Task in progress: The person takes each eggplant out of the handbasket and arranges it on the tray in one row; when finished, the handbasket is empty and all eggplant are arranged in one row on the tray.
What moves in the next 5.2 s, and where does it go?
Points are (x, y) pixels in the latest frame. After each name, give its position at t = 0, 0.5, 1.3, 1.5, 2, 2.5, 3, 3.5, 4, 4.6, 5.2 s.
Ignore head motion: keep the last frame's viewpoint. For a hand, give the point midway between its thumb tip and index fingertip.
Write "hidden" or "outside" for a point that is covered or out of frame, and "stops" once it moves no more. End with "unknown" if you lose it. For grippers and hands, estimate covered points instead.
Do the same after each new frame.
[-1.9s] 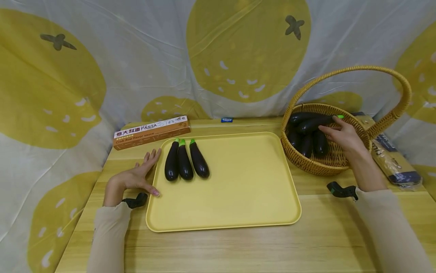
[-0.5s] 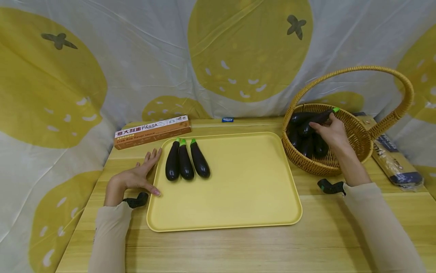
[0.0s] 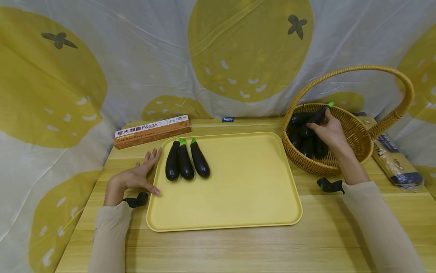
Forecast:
dark purple eggplant with green stem: (315, 121) (309, 124) (311, 132) (315, 139) (287, 161) (232, 159) (216, 157) (217, 157) (215, 158) stops
right hand: (316, 114) (308, 120) (312, 128) (317, 134) (284, 155) (228, 155) (211, 154) (210, 155) (208, 156) stops

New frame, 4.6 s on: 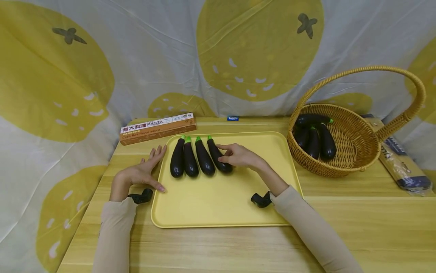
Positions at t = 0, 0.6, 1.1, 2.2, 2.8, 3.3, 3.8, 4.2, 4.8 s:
dark purple eggplant with green stem: (326, 141) (326, 141) (326, 141) (326, 141) (329, 141) (336, 142) stops
right hand: (212, 153) (211, 152) (217, 152) (311, 129) (325, 136) (334, 137) (332, 136) (329, 132) (331, 134)

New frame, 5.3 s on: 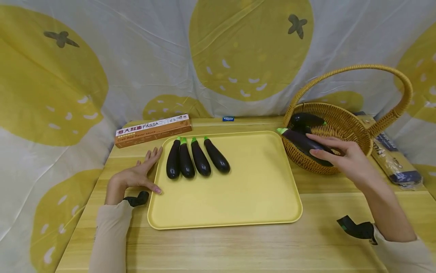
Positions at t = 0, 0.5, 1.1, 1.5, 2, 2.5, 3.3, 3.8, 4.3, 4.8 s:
dark purple eggplant with green stem: (307, 146) (245, 146) (231, 147) (231, 150) (229, 154) stops
right hand: (306, 143) (242, 145) (226, 147) (226, 149) (224, 153) (224, 153) (222, 153) (237, 142) (289, 124) (307, 134)

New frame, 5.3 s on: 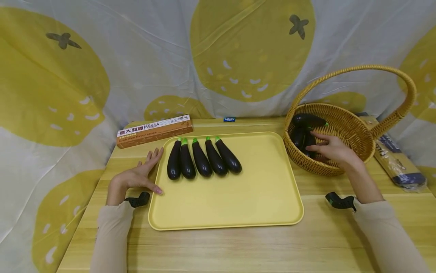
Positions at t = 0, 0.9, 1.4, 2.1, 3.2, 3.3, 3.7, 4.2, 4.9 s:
dark purple eggplant with green stem: (309, 143) (320, 145) (328, 143) (308, 161) (245, 156) (244, 155) (242, 155) stops
right hand: (305, 139) (319, 140) (328, 136) (308, 155) (240, 152) (239, 151) (235, 151) stops

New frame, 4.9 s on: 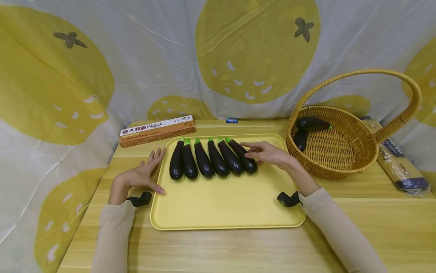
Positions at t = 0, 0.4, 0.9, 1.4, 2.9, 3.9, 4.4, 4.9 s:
dark purple eggplant with green stem: (313, 124) (313, 124) (313, 124) (313, 124) (321, 133) (318, 134) (324, 138) (313, 154)
right hand: (239, 149) (252, 142) (309, 123) (317, 121) (319, 128) (318, 129) (323, 132) (315, 150)

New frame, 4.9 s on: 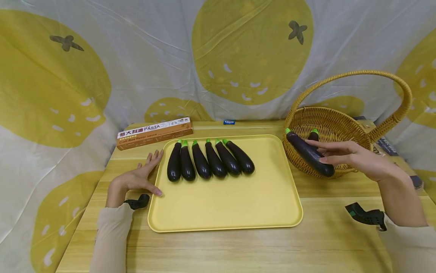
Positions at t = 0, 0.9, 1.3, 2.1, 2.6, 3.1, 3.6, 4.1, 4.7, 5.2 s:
dark purple eggplant with green stem: (309, 154) (258, 155) (254, 155) stops
right hand: (311, 150) (254, 151) (250, 152) (251, 152) (250, 153) (254, 151) (289, 137) (322, 136) (312, 138) (309, 139)

